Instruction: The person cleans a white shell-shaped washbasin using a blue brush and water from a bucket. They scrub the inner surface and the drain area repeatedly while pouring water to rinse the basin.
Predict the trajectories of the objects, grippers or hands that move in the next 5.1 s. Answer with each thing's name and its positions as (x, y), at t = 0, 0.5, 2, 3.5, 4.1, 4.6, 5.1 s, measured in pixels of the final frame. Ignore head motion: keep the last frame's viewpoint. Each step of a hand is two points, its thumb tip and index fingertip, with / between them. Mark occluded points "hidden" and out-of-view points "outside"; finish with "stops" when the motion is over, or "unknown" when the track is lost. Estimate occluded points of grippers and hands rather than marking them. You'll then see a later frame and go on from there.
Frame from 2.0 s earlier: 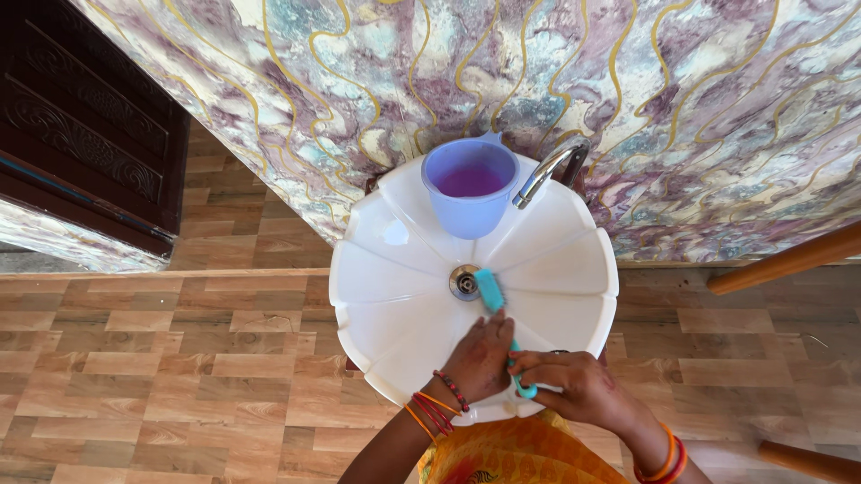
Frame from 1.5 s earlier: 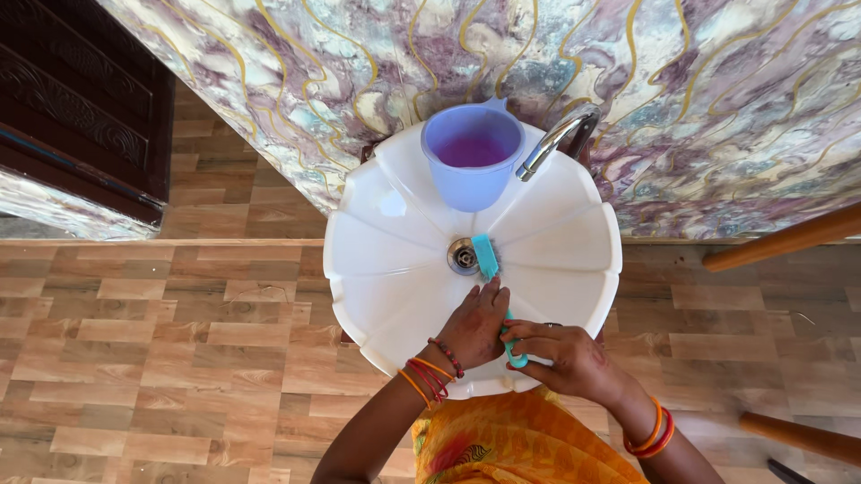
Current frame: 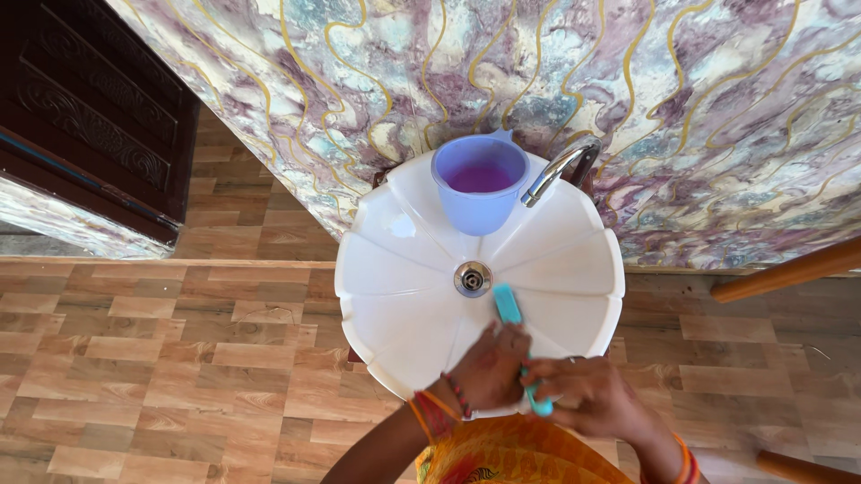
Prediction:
turquoise scrub brush: (519, 347) (517, 359) (492, 362) (493, 369) (493, 371) (491, 361) (488, 346)
left hand: (520, 382)/(524, 341) (523, 391)/(530, 361) (498, 386)/(502, 359) (502, 391)/(501, 359) (499, 399)/(499, 360) (493, 384)/(493, 348) (491, 373)/(494, 335)
right hand: (539, 412)/(539, 398) (544, 427)/(550, 409) (529, 417)/(535, 398) (541, 419)/(542, 400) (534, 421)/(532, 405) (533, 418)/(529, 400) (518, 407)/(516, 392)

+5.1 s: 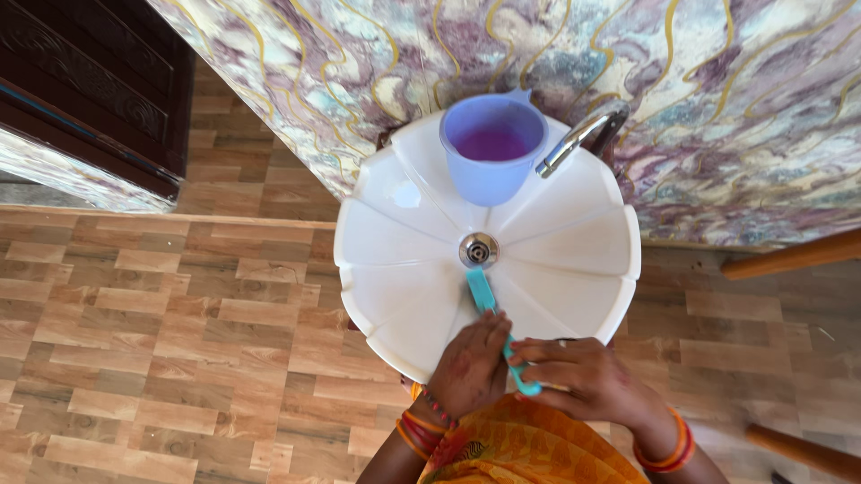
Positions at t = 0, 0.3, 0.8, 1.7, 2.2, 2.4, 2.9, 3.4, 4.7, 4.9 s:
turquoise scrub brush: (500, 331) (523, 344) (532, 326) (529, 325) (516, 306) (492, 290) (502, 299) (513, 313) (492, 302) (489, 321)
left hand: (502, 357)/(507, 320) (527, 392)/(532, 342) (530, 377)/(535, 324) (532, 371)/(538, 333) (521, 362)/(520, 304) (503, 323)/(497, 281) (515, 333)/(509, 292) (520, 357)/(518, 308) (499, 328)/(500, 290) (489, 352)/(492, 310)
right hand: (529, 393)/(528, 378) (536, 420)/(536, 405) (528, 401)/(531, 384) (536, 391)/(536, 379) (526, 378)/(522, 365) (518, 354)/(515, 341) (515, 373)/(522, 359) (527, 387)/(525, 371) (514, 348)/(509, 327) (516, 366)/(511, 348)

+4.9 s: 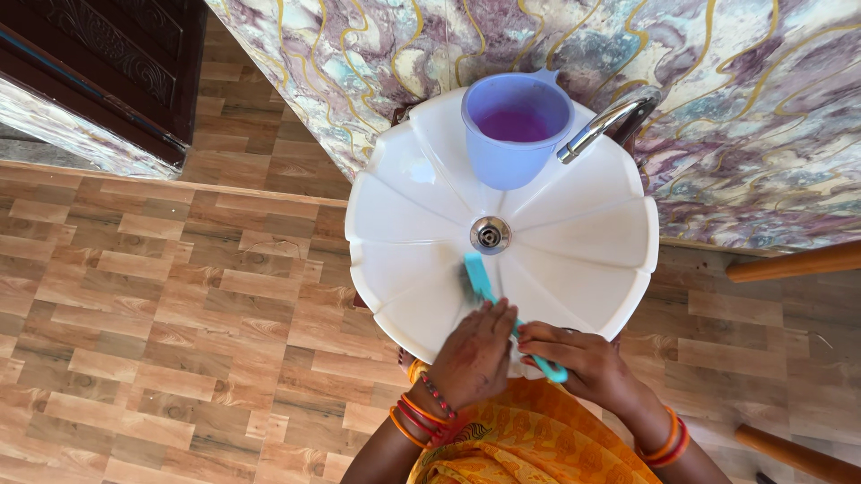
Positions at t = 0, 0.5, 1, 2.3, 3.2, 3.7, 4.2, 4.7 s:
turquoise scrub brush: (507, 319) (503, 335) (498, 327) (528, 291) (541, 284) (526, 286) (541, 290) (546, 290)
left hand: (503, 350)/(510, 308) (417, 288)/(419, 272) (418, 291)/(420, 275) (415, 286)/(417, 275) stops
right hand: (531, 366)/(528, 347) (535, 385)/(527, 370) (528, 390)/(529, 380) (555, 320)/(543, 314) (560, 321)/(549, 309) (551, 319)/(537, 306) (553, 330)/(545, 318) (554, 335)/(547, 319)

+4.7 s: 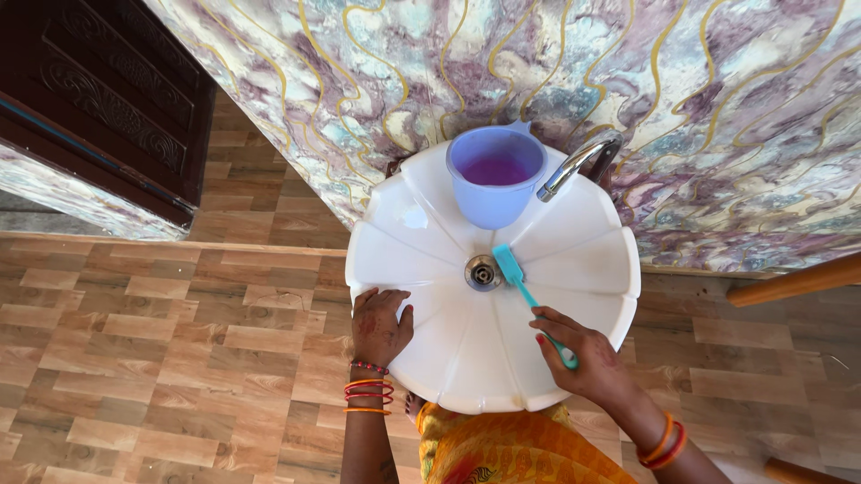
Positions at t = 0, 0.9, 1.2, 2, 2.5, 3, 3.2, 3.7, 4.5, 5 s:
turquoise scrub brush: (531, 302) (540, 321) (528, 340) (552, 315) (521, 318) (524, 349) (518, 339) (509, 307) (548, 349) (557, 344)
right hand: (542, 346)/(535, 331) (551, 361)/(544, 340) (542, 383)/(532, 364) (550, 353)/(548, 336) (528, 359)/(520, 336) (552, 382)/(536, 360) (543, 361)/(529, 346) (520, 346)/(513, 330) (556, 395)/(550, 371) (563, 391)/(559, 370)

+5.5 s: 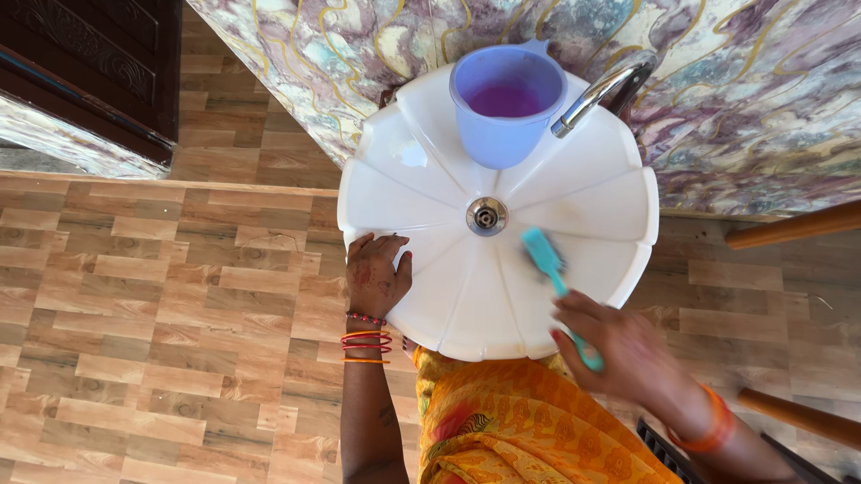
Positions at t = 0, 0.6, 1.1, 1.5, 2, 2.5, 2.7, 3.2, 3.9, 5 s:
turquoise scrub brush: (561, 292) (564, 288) (545, 274) (527, 254) (499, 261) (497, 278) (493, 298) (514, 268) (549, 247) (514, 259)
right hand: (562, 338)/(560, 317) (569, 336)/(564, 314) (557, 319)/(549, 303) (543, 286)/(530, 269) (524, 290)/(510, 277) (532, 302)/(512, 287) (538, 324)/(510, 309) (536, 295)/(519, 278) (554, 292)/(548, 270) (527, 299)/(515, 275)

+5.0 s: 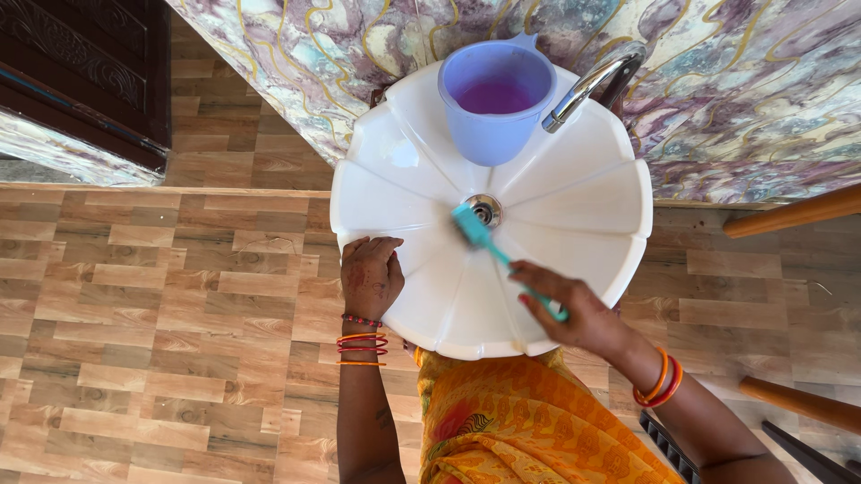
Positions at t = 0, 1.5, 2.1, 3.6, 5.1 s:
turquoise scrub brush: (507, 262) (528, 289) (537, 305) (531, 285) (518, 235)
right hand: (520, 302)/(509, 278) (544, 328)/(534, 311) (560, 348)/(541, 328) (549, 315)/(533, 299) (526, 282)/(516, 259)

